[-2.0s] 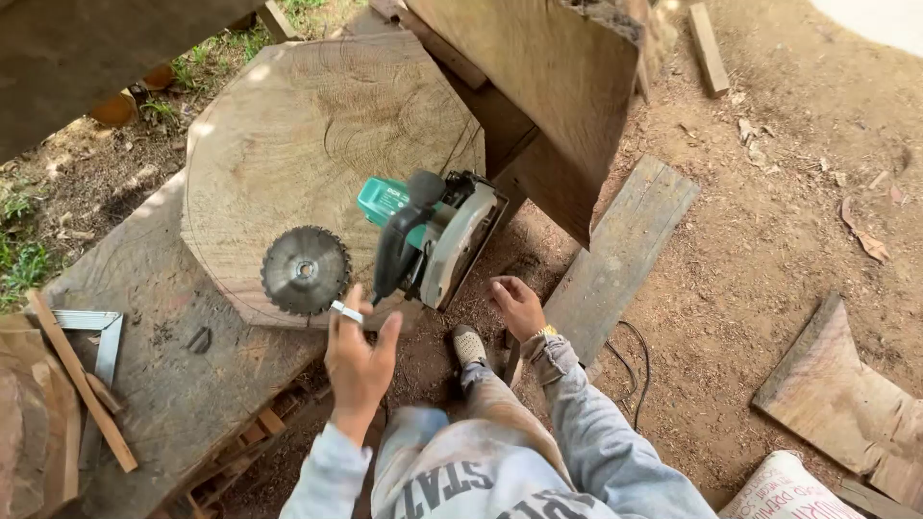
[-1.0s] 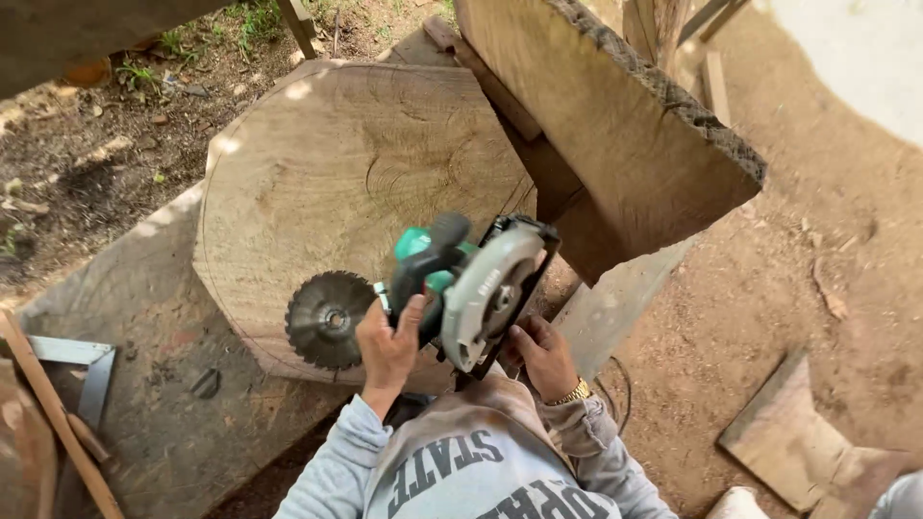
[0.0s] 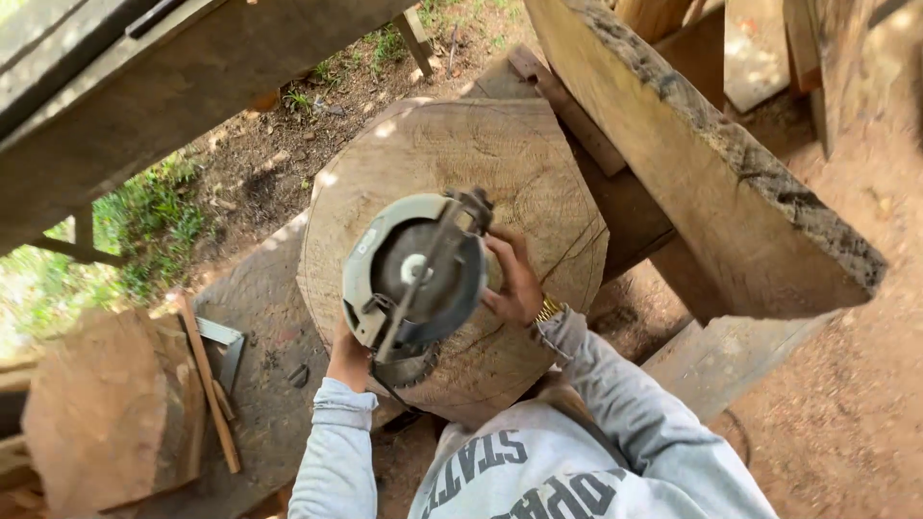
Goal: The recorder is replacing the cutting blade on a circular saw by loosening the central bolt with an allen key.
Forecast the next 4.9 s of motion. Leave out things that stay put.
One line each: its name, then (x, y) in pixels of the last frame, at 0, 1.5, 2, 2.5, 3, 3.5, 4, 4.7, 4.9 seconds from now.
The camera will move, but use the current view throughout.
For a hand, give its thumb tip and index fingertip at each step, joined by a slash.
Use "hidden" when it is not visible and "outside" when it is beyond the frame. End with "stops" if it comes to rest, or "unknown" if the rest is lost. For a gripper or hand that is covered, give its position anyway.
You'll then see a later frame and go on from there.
green and silver circular saw: (415, 274) (404, 292) (414, 295) (376, 340) (354, 394) (389, 399) (397, 402) (389, 398) (385, 394)
L-shaped metal allen key wrench: hidden (336, 276) (330, 293) (333, 332) (336, 355) (425, 429) (439, 415) (439, 411) (447, 410)
round metal flange washer: (415, 270) (420, 302) hidden hidden hidden (434, 397) stops
small dark blade bolt: (417, 270) (420, 303) hidden hidden hidden (432, 399) hidden hidden hidden
left hand: (371, 301)/(383, 295) (353, 288)/(361, 289) (347, 293)/(358, 300) (344, 327)/(359, 333) (348, 346)/(356, 354) (428, 431)/(427, 433) (438, 424)/(430, 424) (440, 413)/(432, 415) (444, 416)/(452, 412)
right hand: (463, 285)/(480, 236) (465, 267)/(473, 233) (482, 362)/(473, 341) (498, 389)/(454, 358) (438, 354)/(406, 343) (458, 361)/(426, 349) (460, 362)/(427, 351) (454, 357)/(424, 349) (451, 356)/(423, 350)

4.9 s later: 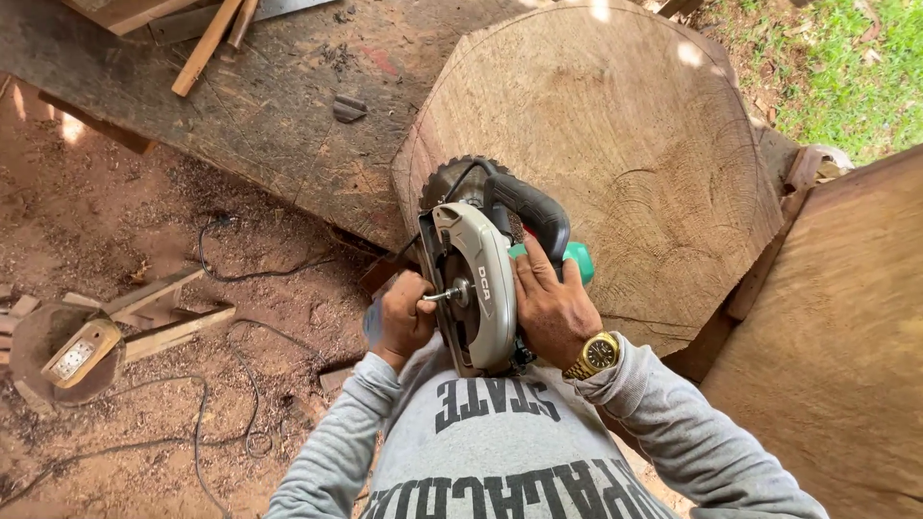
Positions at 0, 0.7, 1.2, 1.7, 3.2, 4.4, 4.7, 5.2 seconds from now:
L-shaped metal allen key wrench: (441, 296) (450, 289) (409, 278) (453, 289) (358, 179) (365, 192) stops
left hand: (442, 303)/(435, 296) (444, 300)/(443, 333) (410, 308)/(418, 298) (456, 298)/(451, 280) (368, 184)/(360, 185) (464, 291)/(465, 267) (466, 284)/(465, 263) (468, 298)/(461, 263)
right hand: (522, 292)/(514, 254) (530, 292)/(524, 252) (532, 296)/(526, 257) (530, 310)/(523, 265) (528, 301)/(520, 261) (528, 285)/(525, 250) stops

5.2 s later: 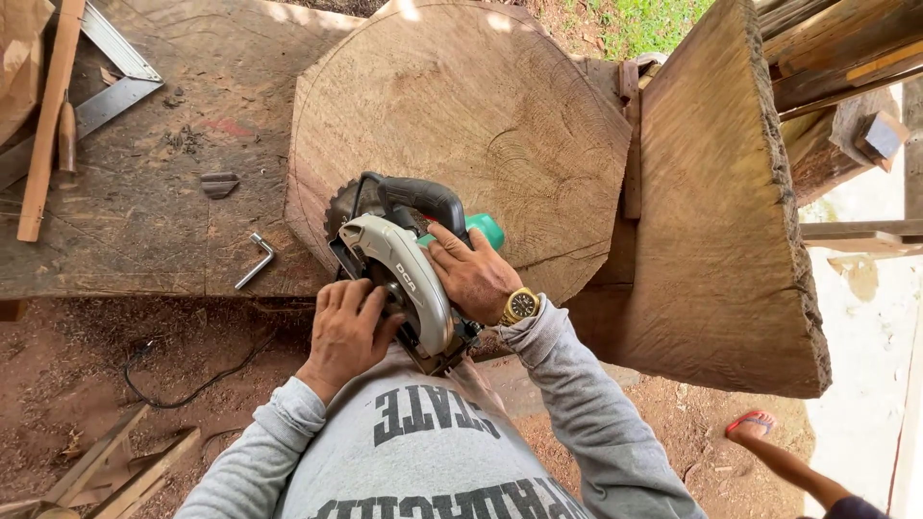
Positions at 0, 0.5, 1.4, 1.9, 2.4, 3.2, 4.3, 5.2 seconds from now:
left hand: (401, 315)/(380, 287) (403, 323)/(381, 289) (390, 303)/(379, 298) (391, 305)/(381, 298) (389, 316)/(387, 291) (392, 305)/(379, 299) (404, 315)/(397, 301) (416, 316)/(414, 302)

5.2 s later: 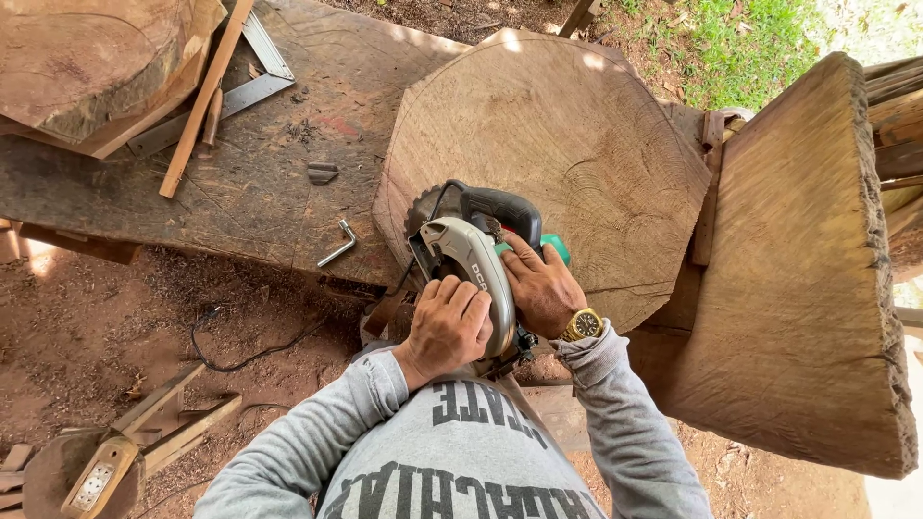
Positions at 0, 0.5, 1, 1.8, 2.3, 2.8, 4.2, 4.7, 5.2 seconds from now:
left hand: (484, 312)/(485, 298) (479, 308)/(480, 300) (481, 317)/(482, 292) (453, 316)/(444, 292) (457, 306)/(451, 283) (456, 298)/(449, 288) (456, 304)/(445, 285) (453, 297)/(443, 289) (431, 312)/(421, 287)

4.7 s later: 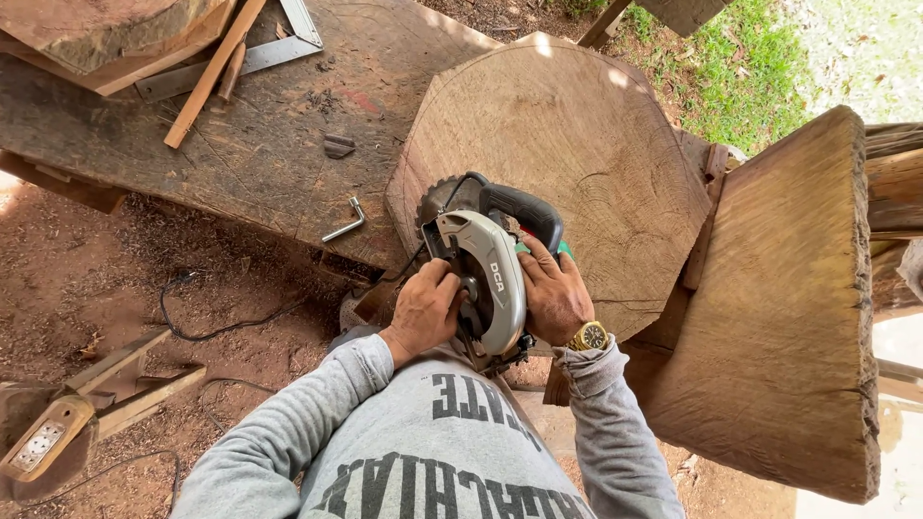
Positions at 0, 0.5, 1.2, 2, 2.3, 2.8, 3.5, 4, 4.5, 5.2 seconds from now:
green and silver circular saw: (492, 271) (492, 273) (490, 272) (491, 271) (489, 273) (488, 275) (484, 268) (486, 273) (508, 272) (579, 262)
round metal flange washer: (470, 290) (470, 288) (469, 289) hidden hidden (394, 240) (300, 179) stops
small dark blade bolt: hidden (465, 289) (464, 290) hidden hidden hidden (260, 158) stops
left hand: (463, 294)/(454, 285) (439, 306)/(433, 280) (455, 292)/(452, 282) (460, 300)/(450, 284) (454, 291)/(441, 282) (377, 235)/(380, 247) (405, 268)/(399, 281) (415, 272)/(423, 290) (441, 243)/(441, 266) (528, 240)/(521, 240)
right hand: (519, 298)/(513, 257) (519, 298)/(511, 258) (518, 299)/(510, 257) (520, 302)/(512, 259) (518, 299)/(510, 258) (519, 293)/(509, 255) (515, 292)/(506, 254) (514, 292)/(516, 262) (533, 290)/(543, 258) (609, 275)/(615, 248)

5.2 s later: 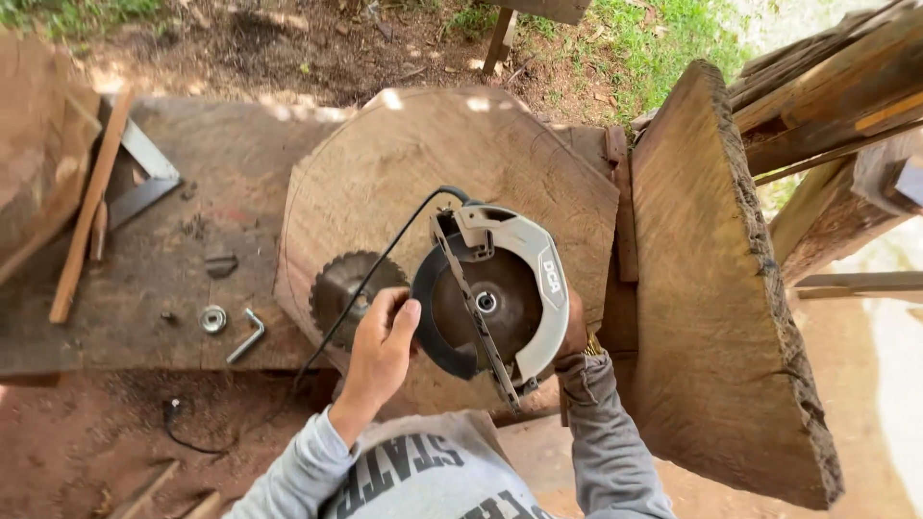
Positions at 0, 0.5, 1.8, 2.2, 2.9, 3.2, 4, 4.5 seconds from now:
left hand: (411, 302)/(416, 298) (418, 307)/(395, 279) (427, 328)/(391, 300) (439, 346)/(403, 301) (436, 359)/(388, 295) (415, 336)/(406, 325) (414, 339)/(410, 353) (419, 342)/(412, 356)
right hand: (531, 290)/(533, 258) (518, 307)/(521, 272) (518, 325)/(534, 261) (524, 261)/(528, 222) (516, 246)/(531, 255) (539, 290)/(551, 292) (528, 312)/(544, 322) (528, 312)/(543, 323)

